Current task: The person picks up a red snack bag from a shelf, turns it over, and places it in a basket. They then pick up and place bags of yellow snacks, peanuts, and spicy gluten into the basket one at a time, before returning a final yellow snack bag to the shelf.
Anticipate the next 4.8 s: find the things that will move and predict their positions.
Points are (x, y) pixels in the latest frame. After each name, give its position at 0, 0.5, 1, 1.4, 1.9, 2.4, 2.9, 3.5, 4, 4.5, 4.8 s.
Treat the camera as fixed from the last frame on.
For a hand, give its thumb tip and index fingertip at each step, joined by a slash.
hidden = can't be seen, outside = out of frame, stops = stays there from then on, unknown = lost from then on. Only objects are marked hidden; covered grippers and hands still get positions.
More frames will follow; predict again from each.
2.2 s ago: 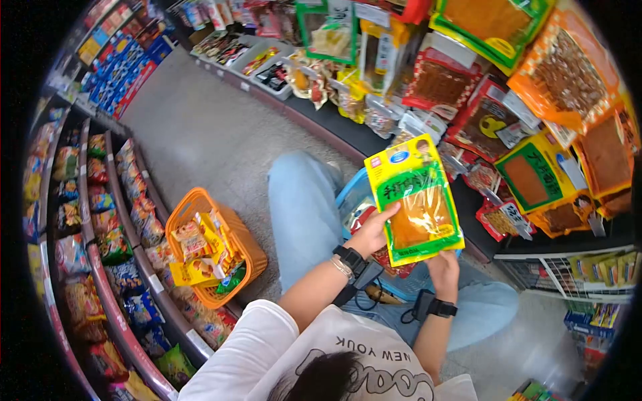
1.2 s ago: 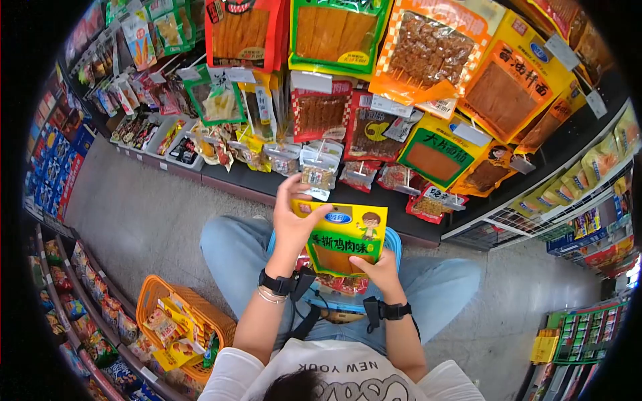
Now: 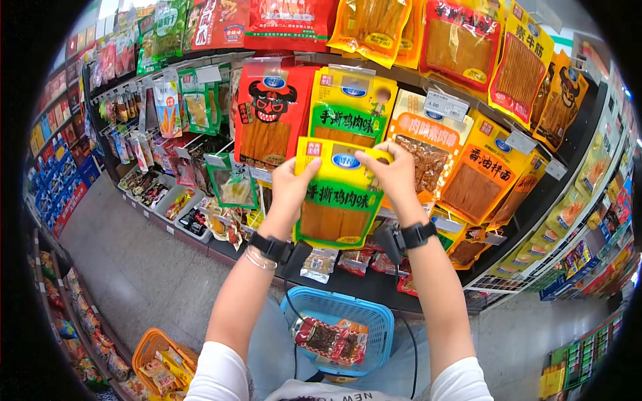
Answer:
yellow and green snack bag: (339, 193) (342, 151) (344, 132) (346, 130) (342, 131) (332, 168) stops
red and white skewer snack bag: (319, 337) (319, 337) (319, 337) (319, 337) (319, 337) (319, 337) (328, 330) (325, 331) (323, 329) (328, 327) (341, 312)
left hand: (319, 161)/(318, 158) (323, 110)/(324, 110) (324, 90)/(325, 90) (326, 89)/(326, 89) (313, 131)/(301, 114) (324, 268)/(323, 264) (326, 325)/(327, 326) (325, 331)/(325, 333) (324, 331)/(324, 332) (318, 330)/(318, 336) (319, 310)/(325, 310)
right hand: (359, 156)/(369, 157) (354, 105)/(374, 109) (353, 83)/(377, 89) (361, 84)/(384, 83) (371, 115)/(386, 95) (342, 272)/(344, 266) (355, 335)/(355, 335) (342, 342)/(342, 342) (337, 335)/(337, 337) (343, 323)/(340, 322) (366, 323)/(362, 316)

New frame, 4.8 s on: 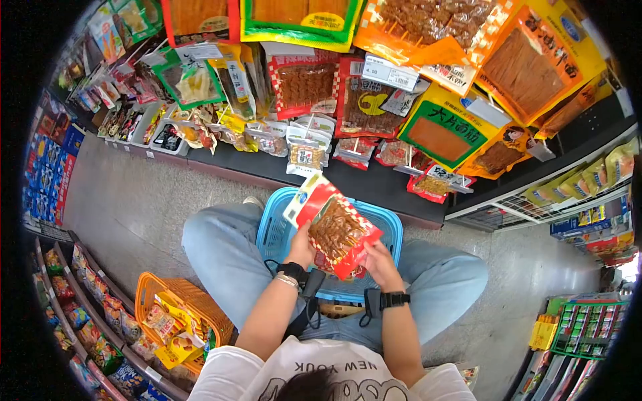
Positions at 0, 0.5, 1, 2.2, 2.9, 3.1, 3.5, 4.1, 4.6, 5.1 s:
red and white skewer snack bag: (333, 226) (327, 206) (357, 224) (329, 187) (286, 104) (287, 93) (285, 90) (291, 91) (302, 82) (300, 84)
left hand: (309, 220)/(316, 220) (303, 208)/(307, 197) (321, 219)/(307, 199) (312, 196)/(311, 189) (279, 107)/(279, 107) (274, 91)/(275, 92) (272, 89)/(272, 90) (272, 84)/(273, 85) (273, 105)/(264, 98) (323, 176)/(323, 171)
right hand: (366, 242)/(361, 232) (352, 253)/(384, 220) (356, 254)/(359, 236) (345, 165)/(366, 159) (302, 66)/(323, 73) (303, 53)/(319, 52) (305, 54)/(322, 47) (315, 49)/(324, 41) (320, 64)/(340, 51) (335, 198)/(338, 197)

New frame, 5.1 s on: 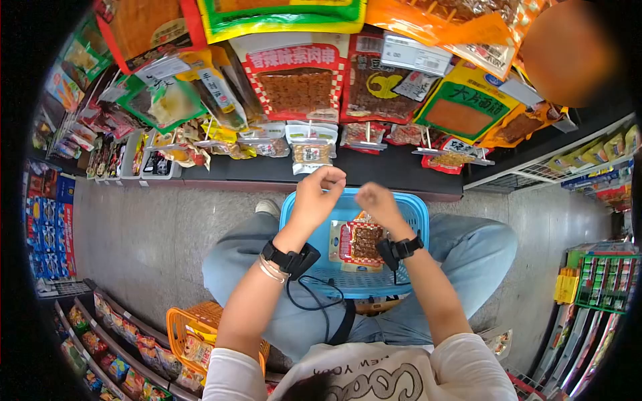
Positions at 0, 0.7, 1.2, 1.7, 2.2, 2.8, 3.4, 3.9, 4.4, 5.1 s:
red and white skewer snack bag: (359, 244) (361, 242) (363, 240) (361, 241) (344, 237) (367, 212) (380, 205) (335, 187) (345, 192) (334, 171)
left hand: (343, 182)/(341, 176) (333, 236)/(330, 238) (340, 244)/(336, 245) (340, 243)/(337, 244) (328, 243)/(326, 245) (349, 212)/(350, 210) (357, 205)/(350, 195) (325, 197)/(330, 191) (340, 209)/(347, 202) (309, 178)/(306, 166)
right hand: (356, 198)/(359, 196) (378, 237)/(387, 231) (374, 234)/(388, 229) (371, 238)/(376, 223) (362, 236)/(367, 235) (392, 236)/(393, 229) (392, 231)/(395, 215) (359, 238)/(364, 215) (345, 249)/(383, 198) (353, 196)/(359, 169)

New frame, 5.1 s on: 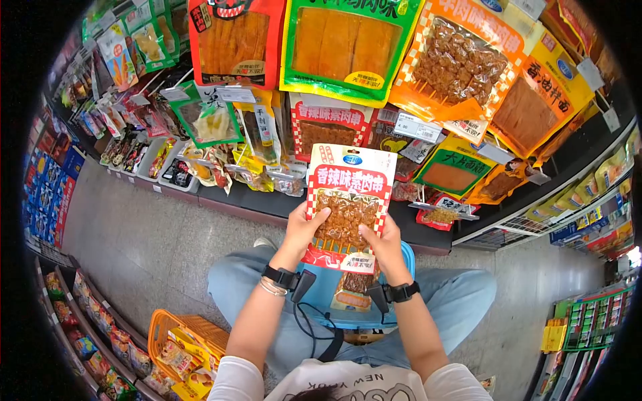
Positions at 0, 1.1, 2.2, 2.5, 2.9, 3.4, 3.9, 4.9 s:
red and white skewer snack bag: (347, 208) (321, 153) (320, 147) (321, 139) (323, 132) stops
left hand: (328, 209)/(327, 200) (304, 158)/(303, 153) (303, 146)/(303, 144) (297, 145)/(291, 142) (306, 154)/(299, 144) (335, 210)/(335, 204) (343, 276)/(340, 273) (334, 278)/(332, 278)
right hand: (360, 227)/(367, 208) (335, 106)/(355, 99) (344, 102)/(352, 96) (351, 100)/(358, 96) (352, 115)/(376, 100) (362, 210)/(368, 203) (369, 283)/(368, 284) (368, 290)/(375, 291)

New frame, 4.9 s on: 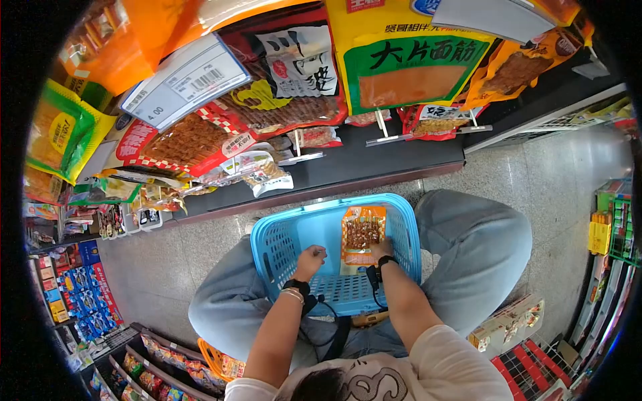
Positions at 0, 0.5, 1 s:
orange skewer snack bag: (362, 239) (354, 243) (330, 255)
left hand: (324, 252)/(324, 250) (326, 252)/(326, 249) (292, 251)/(294, 238)
right hand: (374, 244)/(384, 240) (364, 240)/(371, 243) (353, 241)/(346, 237)

